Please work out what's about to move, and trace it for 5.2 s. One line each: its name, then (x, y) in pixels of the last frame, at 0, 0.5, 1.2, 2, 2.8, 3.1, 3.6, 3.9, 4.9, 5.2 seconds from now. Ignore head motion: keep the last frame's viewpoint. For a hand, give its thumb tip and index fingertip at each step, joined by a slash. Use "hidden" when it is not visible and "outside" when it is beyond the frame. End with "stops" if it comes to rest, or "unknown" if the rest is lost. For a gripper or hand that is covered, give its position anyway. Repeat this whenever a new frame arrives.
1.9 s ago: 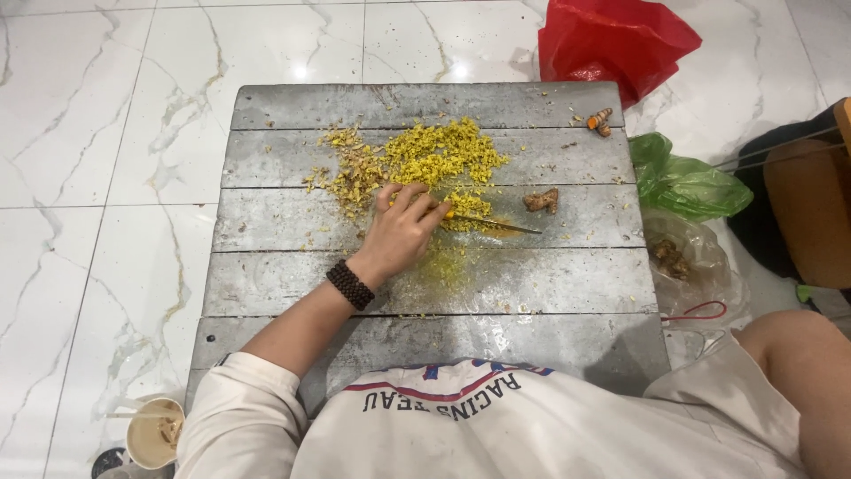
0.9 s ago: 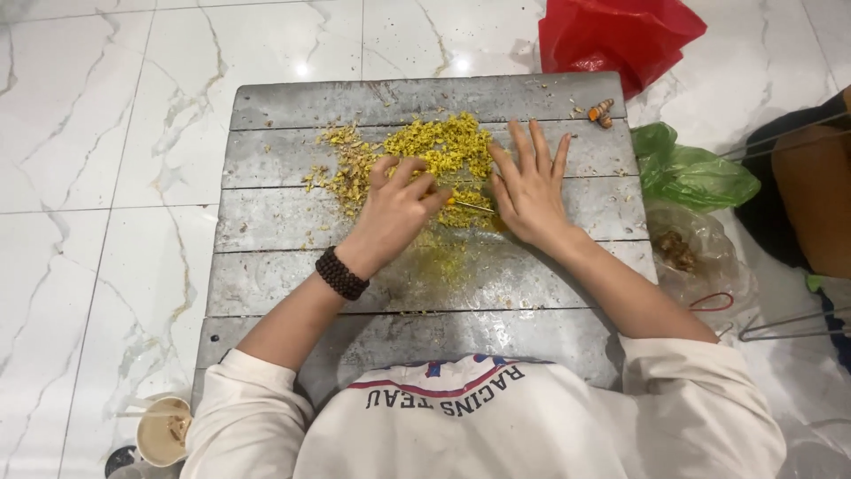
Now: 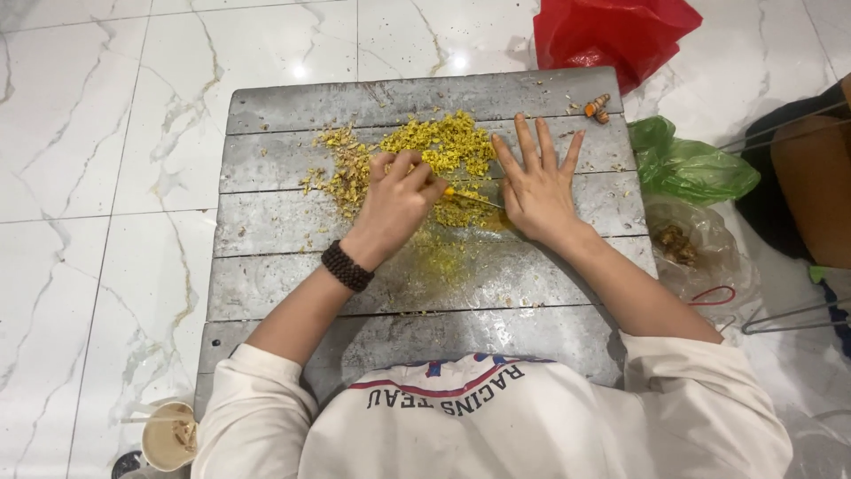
small knife with yellow handle: (463, 196) (463, 194) (460, 205) (463, 197) (464, 189) (466, 187) (454, 205) (450, 207) (386, 228) (442, 210)
left hand: (436, 187)/(442, 188) (430, 186)/(438, 185) (434, 202)/(440, 202) (428, 187)/(438, 187) (439, 182)/(444, 179) (441, 179)/(445, 176) (421, 200)/(431, 198) (418, 203)/(427, 200) (355, 248)/(365, 239) (402, 213)/(422, 204)
right hand: (508, 176)/(492, 136) (512, 174)/(496, 138) (508, 175)/(493, 144) (506, 170)/(497, 144) (520, 171)/(497, 143) (520, 172)/(498, 143) (501, 177)/(477, 151) (500, 178)/(481, 150) (497, 176)/(489, 153) (510, 163)/(503, 143)

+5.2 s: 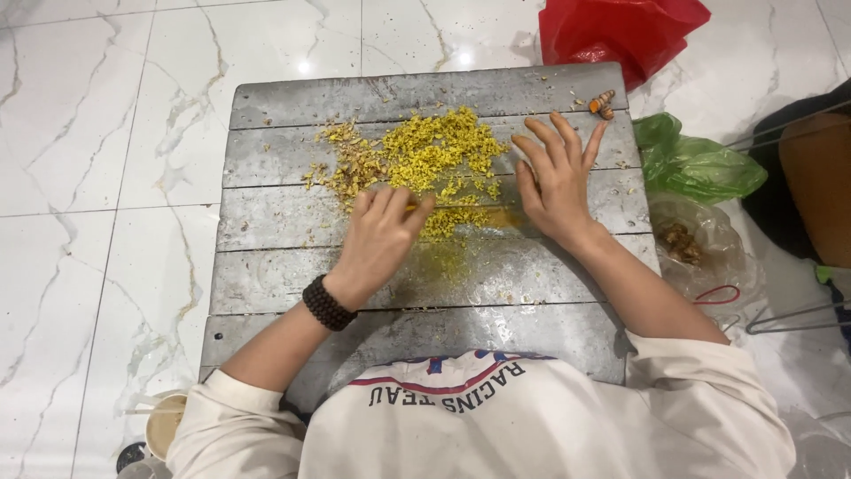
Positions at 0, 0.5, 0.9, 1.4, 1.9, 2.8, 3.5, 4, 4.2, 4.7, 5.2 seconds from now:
small knife with yellow handle: (449, 206) (417, 243) (452, 201) (454, 202) (457, 196) (462, 193) (456, 200) (455, 203) (455, 206) (459, 208) (461, 214)
left hand: (408, 209)/(429, 200) (374, 240)/(386, 238) (427, 193)/(432, 193) (427, 188)/(431, 189) (431, 183)/(434, 186) (434, 182)/(440, 182) (427, 189)/(430, 190) (429, 196)/(429, 197) (427, 195)/(426, 196) (427, 200)/(431, 199) (435, 210)/(440, 209)
right hand: (519, 159)/(512, 138) (490, 181)/(485, 157) (499, 174)/(497, 150) (502, 169)/(503, 137) (506, 169)/(504, 138) (511, 168)/(514, 135) (505, 167)/(507, 138) (503, 168)/(503, 142) (502, 168)/(503, 142) (503, 167)/(501, 141) (511, 165)/(508, 138)

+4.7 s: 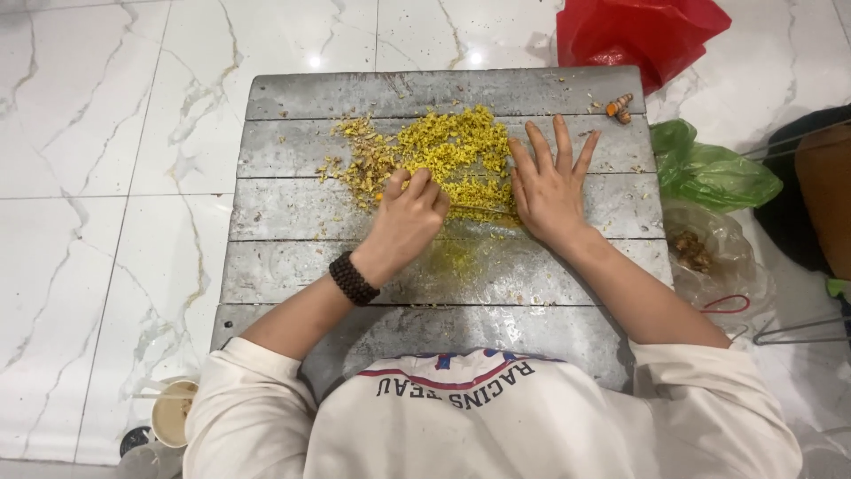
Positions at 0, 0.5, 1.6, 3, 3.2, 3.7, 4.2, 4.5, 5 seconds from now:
small knife with yellow handle: (465, 208) (468, 213) (469, 201) (476, 189) (478, 188) (482, 188) (478, 187) (478, 194) (484, 182)
left hand: (434, 199)/(438, 198) (442, 209)/(447, 208) (439, 184)/(439, 193) (458, 167)/(453, 178) (458, 167)/(454, 177) (456, 166)/(461, 173) (459, 170)/(457, 175) stops
right hand: (511, 169)/(509, 143) (519, 167)/(517, 140) (512, 168)/(511, 142) (521, 168)/(520, 139) (521, 168)/(520, 140) (524, 167)/(524, 139) (525, 163)/(526, 136) (525, 167)/(525, 140) (535, 151)/(531, 124)

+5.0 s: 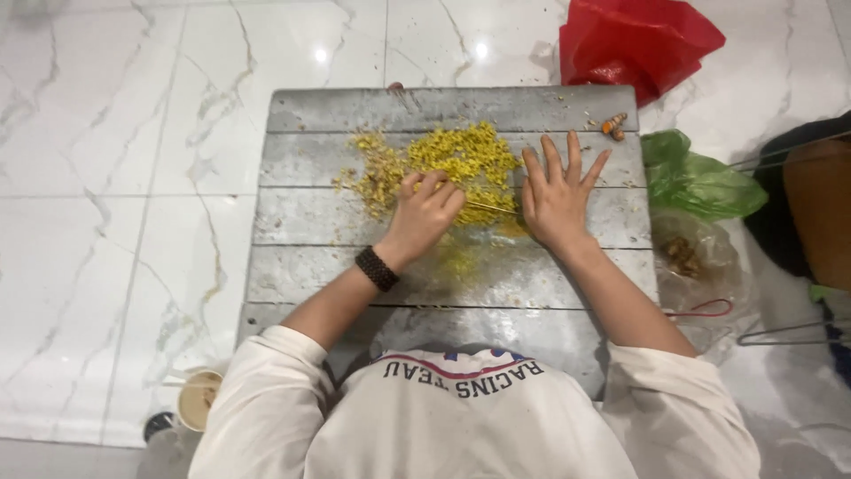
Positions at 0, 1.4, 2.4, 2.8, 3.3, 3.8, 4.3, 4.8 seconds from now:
small knife with yellow handle: (477, 205) (362, 188) (416, 199) (440, 215) (458, 234) (460, 217) (461, 211) (464, 211)
left hand: (458, 191)/(453, 202) (331, 209)/(337, 203) (383, 213)/(397, 213) (407, 207)/(421, 203) (420, 232)/(431, 226) (422, 206)/(435, 207) (435, 195)/(437, 198) (437, 197)/(432, 203)
right hand: (526, 176)/(524, 151) (596, 198)/(620, 173) (602, 197)/(621, 181) (589, 192)/(603, 165) (508, 184)/(514, 163) (508, 182)/(513, 162) (513, 181)/(519, 161) (515, 181)/(520, 161)

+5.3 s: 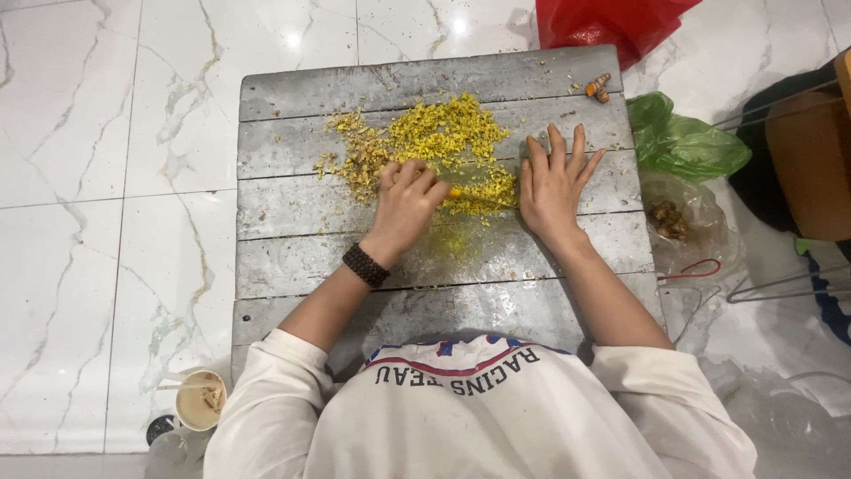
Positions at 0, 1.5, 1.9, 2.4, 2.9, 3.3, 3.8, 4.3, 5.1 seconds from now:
small knife with yellow handle: (473, 197) (478, 193) (482, 191) (486, 184) (495, 184) (506, 178) (476, 193) (463, 200) (466, 204)
left hand: (444, 188)/(446, 192) (455, 182)/(450, 180) (461, 173)/(460, 177) (468, 166)/(469, 170) (482, 167)/(481, 166) (494, 155)/(490, 157) (454, 181)/(455, 174) (438, 190)/(431, 196) (436, 201)/(435, 211)
right hand: (526, 159)/(527, 139) (534, 159)/(532, 141) (539, 158)/(540, 140) (549, 157)/(544, 140) (560, 161)/(566, 134) (561, 164)/(565, 134) (526, 160)/(528, 131) (507, 160)/(506, 131) (514, 158)/(516, 130)

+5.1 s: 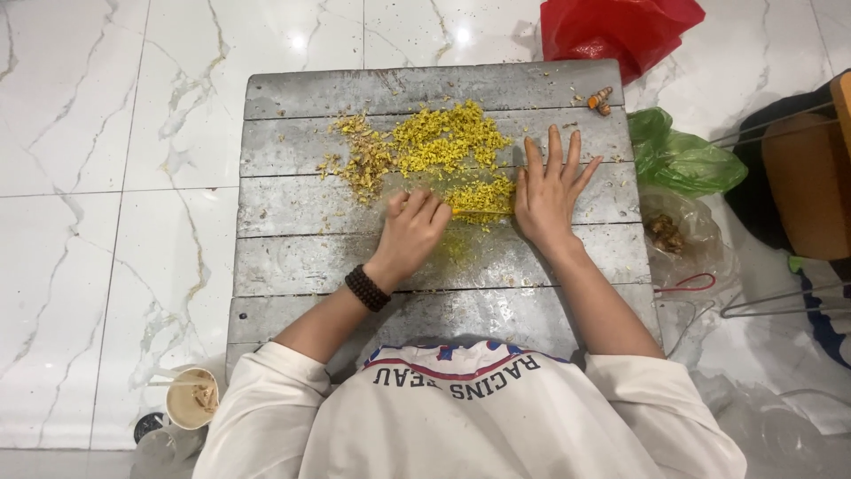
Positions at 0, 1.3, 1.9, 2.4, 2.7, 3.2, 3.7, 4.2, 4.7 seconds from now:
small knife with yellow handle: (472, 212) (408, 221) (458, 231) (432, 238) (437, 207) (455, 221) (458, 204) (463, 199) (468, 196)
left hand: (442, 207)/(441, 217) (373, 248)/(376, 237) (433, 231)/(431, 234) (397, 252)/(402, 256) (405, 228)/(408, 232) (422, 239)/(433, 233) (428, 197)/(438, 204) (436, 185)/(438, 193) (446, 183)/(447, 187)
right hand: (521, 168)/(523, 139) (466, 226)/(473, 185) (446, 252)/(442, 209) (466, 234)/(471, 192) (482, 225)/(479, 205) (525, 191)/(522, 176) (501, 168)/(508, 146) (511, 169)/(512, 145) (518, 171)/(521, 144)

